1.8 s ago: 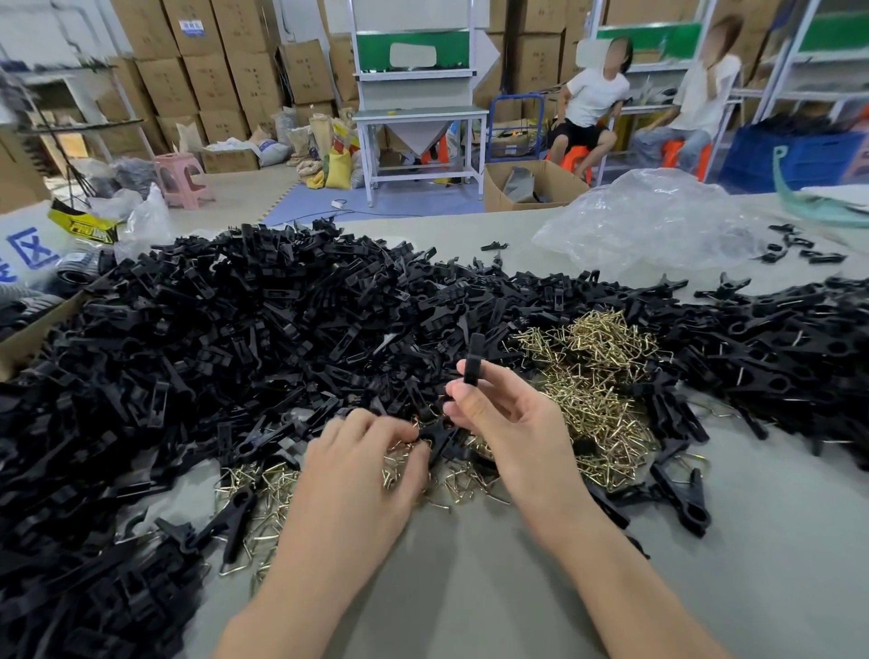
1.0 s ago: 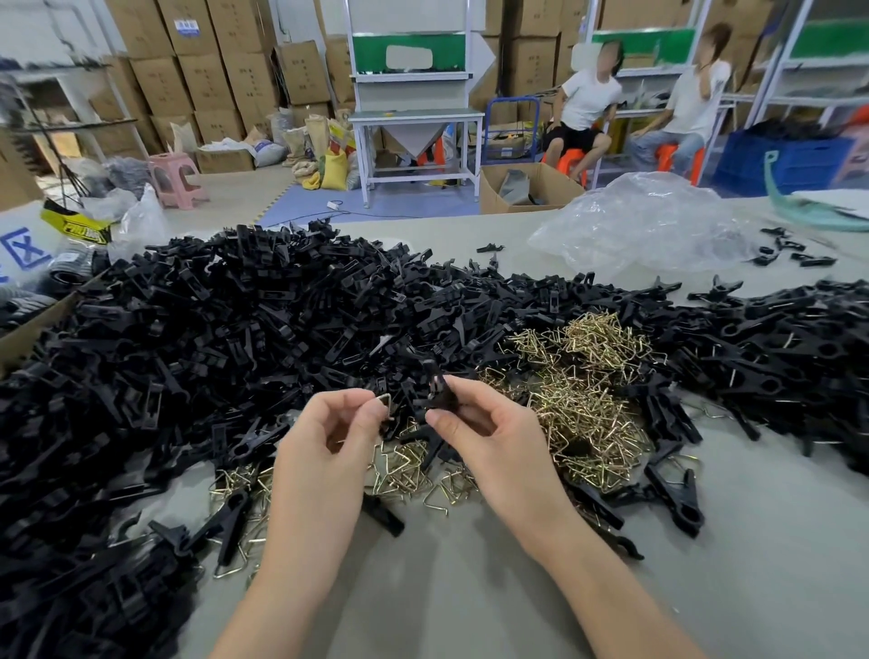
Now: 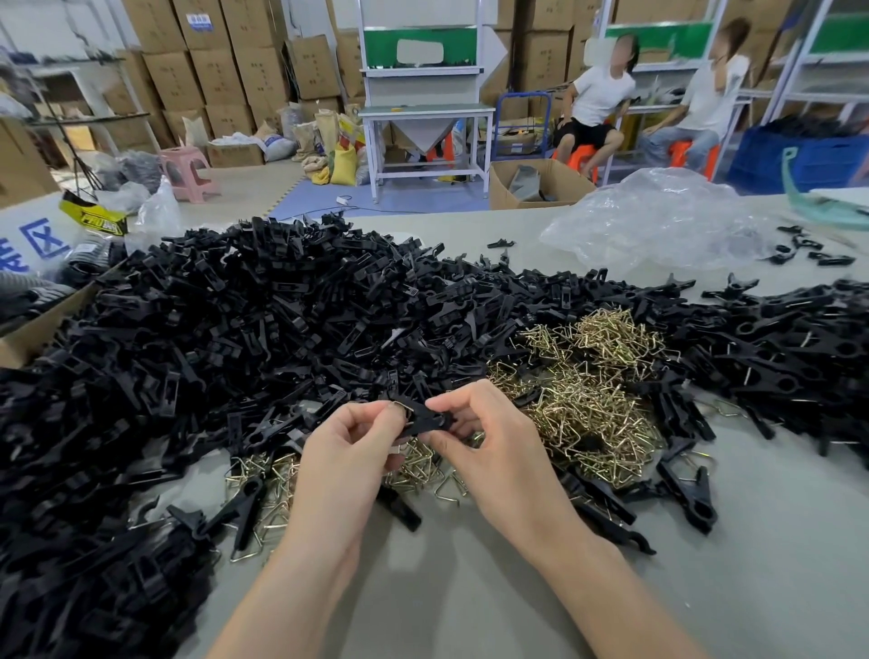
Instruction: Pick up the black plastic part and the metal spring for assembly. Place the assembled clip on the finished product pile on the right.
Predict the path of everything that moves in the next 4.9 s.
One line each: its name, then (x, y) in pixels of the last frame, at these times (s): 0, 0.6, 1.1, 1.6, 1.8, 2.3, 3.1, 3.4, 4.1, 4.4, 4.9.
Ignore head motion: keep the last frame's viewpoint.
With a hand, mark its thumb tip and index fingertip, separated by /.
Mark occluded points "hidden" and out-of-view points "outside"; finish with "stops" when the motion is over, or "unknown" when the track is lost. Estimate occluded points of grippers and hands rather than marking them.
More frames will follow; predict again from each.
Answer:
black plastic clip: (422, 417) (423, 418) (425, 422) (436, 442) (433, 446) (431, 438) hidden hidden hidden hidden hidden
black plastic clip half: (398, 507) (400, 519) (396, 547) (419, 557) stops
black plastic clip half: hidden hidden hidden hidden hidden hidden hidden hidden (340, 387) (346, 409) (316, 395)
left hand: (396, 410)/(403, 411) (386, 404)/(394, 404) (400, 411)/(432, 425) (433, 394)/(476, 404) (436, 407)/(467, 412) (419, 391)/(459, 408) (320, 431)/(270, 423) (309, 449)/(294, 434) (342, 381)/(346, 366) (335, 385)/(340, 365) (325, 385)/(314, 368)
right hand: (421, 432)/(427, 408) (414, 437)/(423, 407) (413, 442)/(417, 417) (400, 449)/(402, 437) (393, 456)/(398, 444) (417, 444)/(408, 419) (597, 332)/(603, 309) (477, 393)/(468, 360) (482, 392)/(467, 362) (478, 397)/(462, 367) (472, 404)/(454, 376)

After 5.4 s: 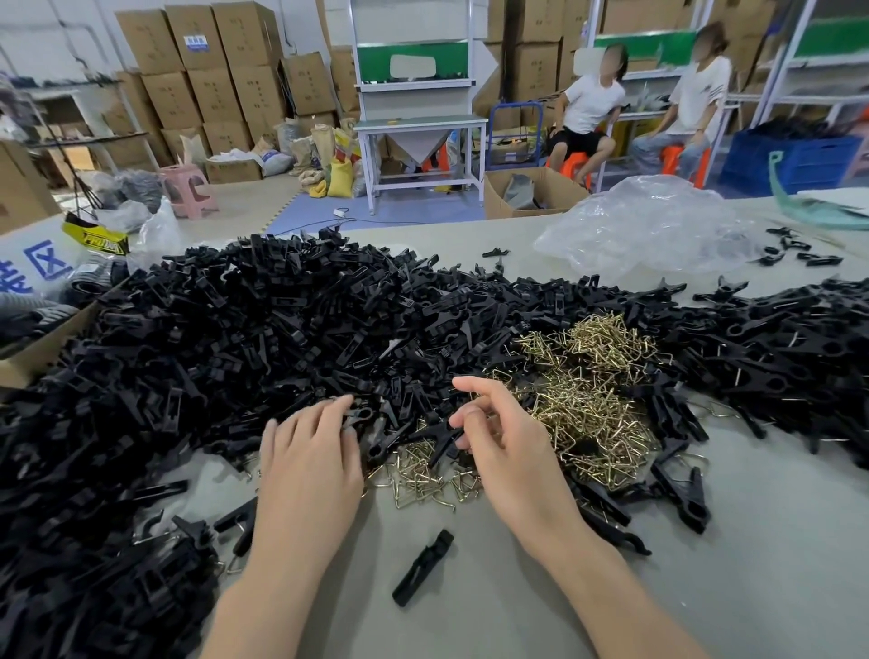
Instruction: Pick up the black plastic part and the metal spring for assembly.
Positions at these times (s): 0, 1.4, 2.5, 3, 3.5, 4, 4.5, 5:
black plastic clip half: hidden (411, 402) (406, 404) (413, 413) (424, 415) (419, 415) (439, 432) (475, 397)
black plastic clip half: hidden (424, 427) (469, 409) (447, 413) (441, 417) (438, 419) (449, 433) (481, 381)
left hand: (347, 429)/(348, 398) (398, 399)/(414, 388) (418, 412)/(419, 386) (420, 415)/(441, 387) (421, 419)/(443, 393) (416, 418)/(441, 395) (425, 425)/(443, 413) (437, 466)/(429, 440)
right hand: (470, 411)/(449, 385) (430, 414)/(419, 398) (467, 402)/(461, 366) (442, 414)/(440, 376) (437, 419)/(434, 380) (439, 420)/(433, 381) (439, 435)/(424, 399) (484, 389)/(484, 368)

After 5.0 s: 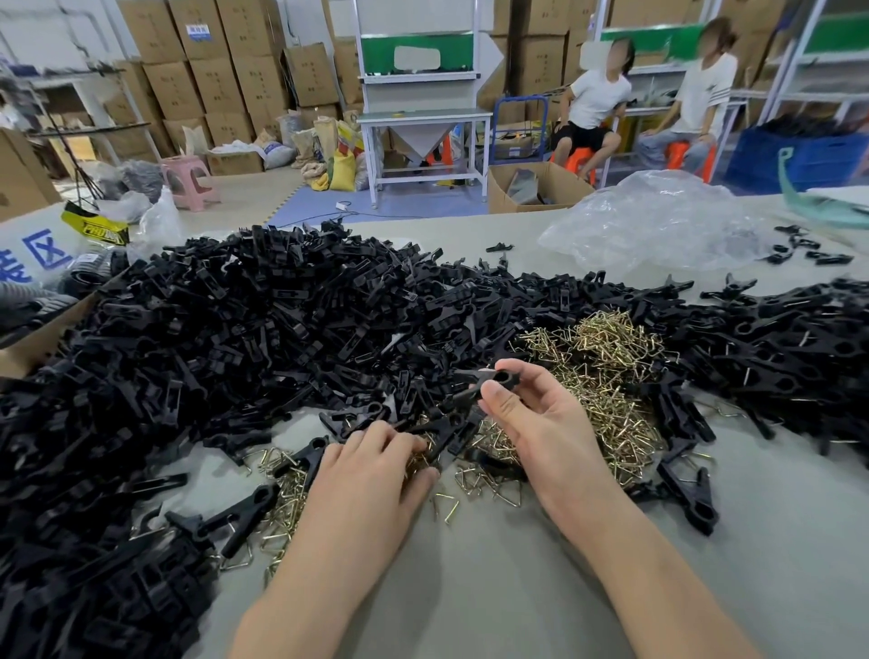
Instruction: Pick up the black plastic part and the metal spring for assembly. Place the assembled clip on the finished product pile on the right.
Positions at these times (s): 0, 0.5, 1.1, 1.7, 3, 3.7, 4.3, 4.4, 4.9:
black plastic clip half: (478, 393) (470, 396) (436, 420) (439, 426) (436, 467) (438, 440) hidden hidden hidden
black plastic clip half: (485, 376) (475, 381) (439, 404) (439, 410) (435, 458) (438, 434) hidden hidden hidden
brass wire spring: hidden (405, 418) (414, 415) (414, 420) hidden (406, 452) hidden hidden hidden
left hand: (439, 462)/(430, 436) (392, 415)/(410, 409) (410, 407)/(419, 422) (406, 417)/(409, 436) (432, 414)/(464, 426) (393, 397)/(442, 418) (373, 424)/(376, 401) (338, 440)/(324, 411) (306, 416)/(268, 388)
right hand: (488, 385)/(488, 364) (473, 396)/(478, 371) (436, 428)/(446, 398) (435, 436)/(442, 406) (405, 478)/(397, 461) (421, 447)/(414, 419) (707, 278)/(685, 288) (624, 323)/(628, 305) (433, 419)/(416, 389)

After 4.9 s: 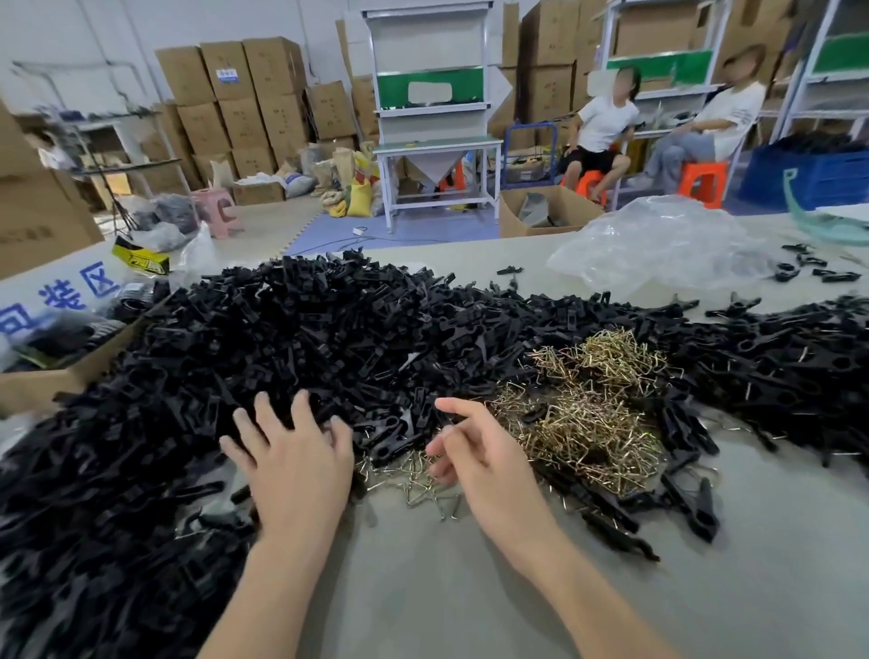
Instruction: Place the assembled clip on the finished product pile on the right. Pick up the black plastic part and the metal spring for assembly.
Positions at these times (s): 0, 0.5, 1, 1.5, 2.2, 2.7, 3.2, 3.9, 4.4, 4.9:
black plastic clip half: hidden hidden (288, 376) (346, 412) (333, 425) (402, 413) (408, 427) (409, 431) (409, 436) (410, 447)
black plastic clip half: hidden hidden hidden (396, 422) (429, 425) (425, 422) (429, 424) (425, 430) (422, 435) (426, 449)
left hand: (330, 430)/(296, 404) (349, 415)/(322, 397) (310, 358)/(312, 368) (355, 384)/(375, 392) (328, 407)/(334, 412) (401, 422)/(410, 386) (397, 422)/(409, 402) (398, 425)/(411, 404) (404, 425)/(422, 408) (413, 435)/(412, 411)
right hand: (447, 431)/(431, 402) (446, 429)/(428, 403) (451, 428)/(434, 399) (435, 423)/(422, 396) (442, 422)/(428, 417) (437, 425)/(418, 414) (433, 430)/(419, 415) (429, 432)/(416, 415) (427, 438)/(413, 424) (427, 448)/(419, 420)

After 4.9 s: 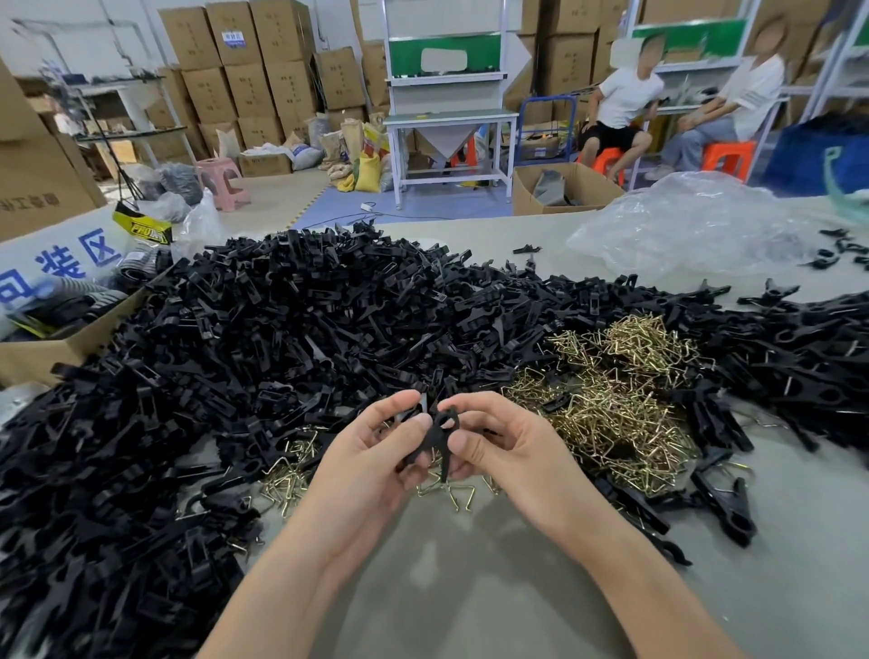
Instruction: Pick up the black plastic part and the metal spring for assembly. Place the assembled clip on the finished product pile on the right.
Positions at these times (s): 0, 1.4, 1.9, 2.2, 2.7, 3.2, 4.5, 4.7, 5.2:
black plastic clip half: (425, 435) (450, 403) (444, 408) (427, 433) (445, 470) (440, 469) hidden hidden hidden
black plastic clip half: (443, 438) (453, 418) (447, 422) (428, 443) (448, 478) (443, 478) hidden hidden hidden
left hand: (430, 422)/(427, 396) (416, 413)/(436, 424) (416, 412)/(432, 422) (408, 421)/(452, 439) (445, 418)/(475, 422) (440, 413)/(472, 418) (413, 451)/(385, 414) (408, 450)/(394, 428) (395, 434)/(408, 415)
right hand: (444, 437)/(436, 407) (465, 416)/(467, 396) (454, 422)/(460, 401) (421, 456)/(433, 428) (414, 483)/(407, 475) (404, 479)/(402, 469) (493, 424)/(474, 398) (473, 424)/(442, 402) (475, 433)/(459, 398)

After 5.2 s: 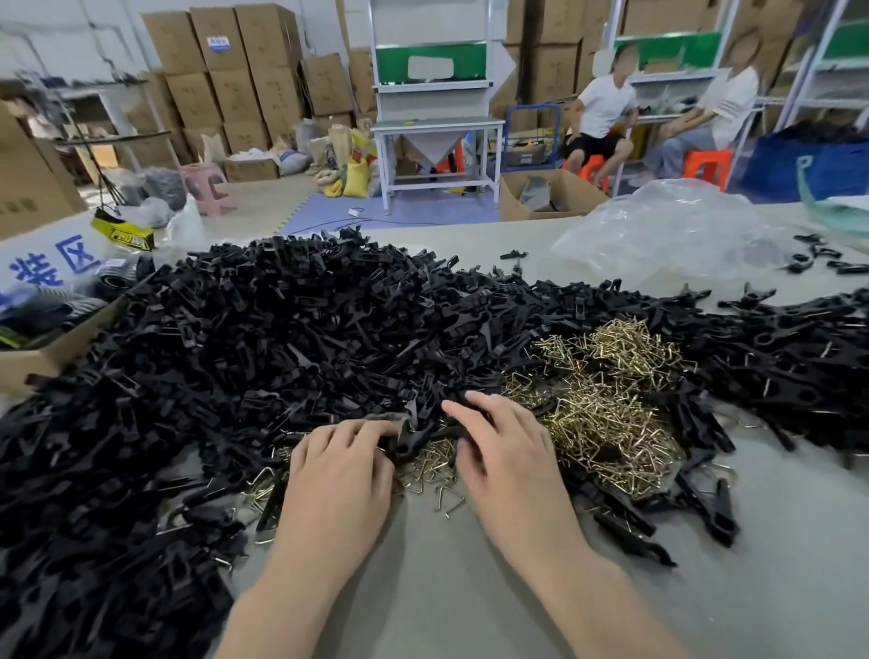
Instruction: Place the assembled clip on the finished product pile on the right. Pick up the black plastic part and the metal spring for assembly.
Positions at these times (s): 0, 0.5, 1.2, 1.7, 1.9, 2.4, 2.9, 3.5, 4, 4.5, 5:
black plastic clip half: hidden hidden hidden hidden (254, 419) (419, 418) (385, 463) (398, 406) (405, 437) (421, 416) (432, 427)
black plastic clip half: hidden (470, 442) (484, 434) (470, 429) (475, 422) (437, 409) (466, 417) (455, 424) (447, 430) stops
left hand: (382, 441)/(395, 422) (360, 441)/(372, 402) (198, 426)/(213, 391) (262, 432)/(253, 425) (257, 407)/(255, 404) (416, 414)/(437, 398) (405, 470)/(404, 377) (403, 417)/(409, 385) (399, 430)/(420, 427) (411, 430)/(413, 403) (420, 435)/(429, 415)
right hand: (462, 439)/(446, 403) (453, 451)/(455, 424) (478, 430)/(456, 395) (471, 432)/(447, 398) (474, 426)/(450, 394) (436, 424)/(409, 435) (465, 390)/(468, 411) (455, 418)/(437, 396) (443, 420)/(431, 396) (445, 423)/(434, 397) (437, 435)/(431, 401)

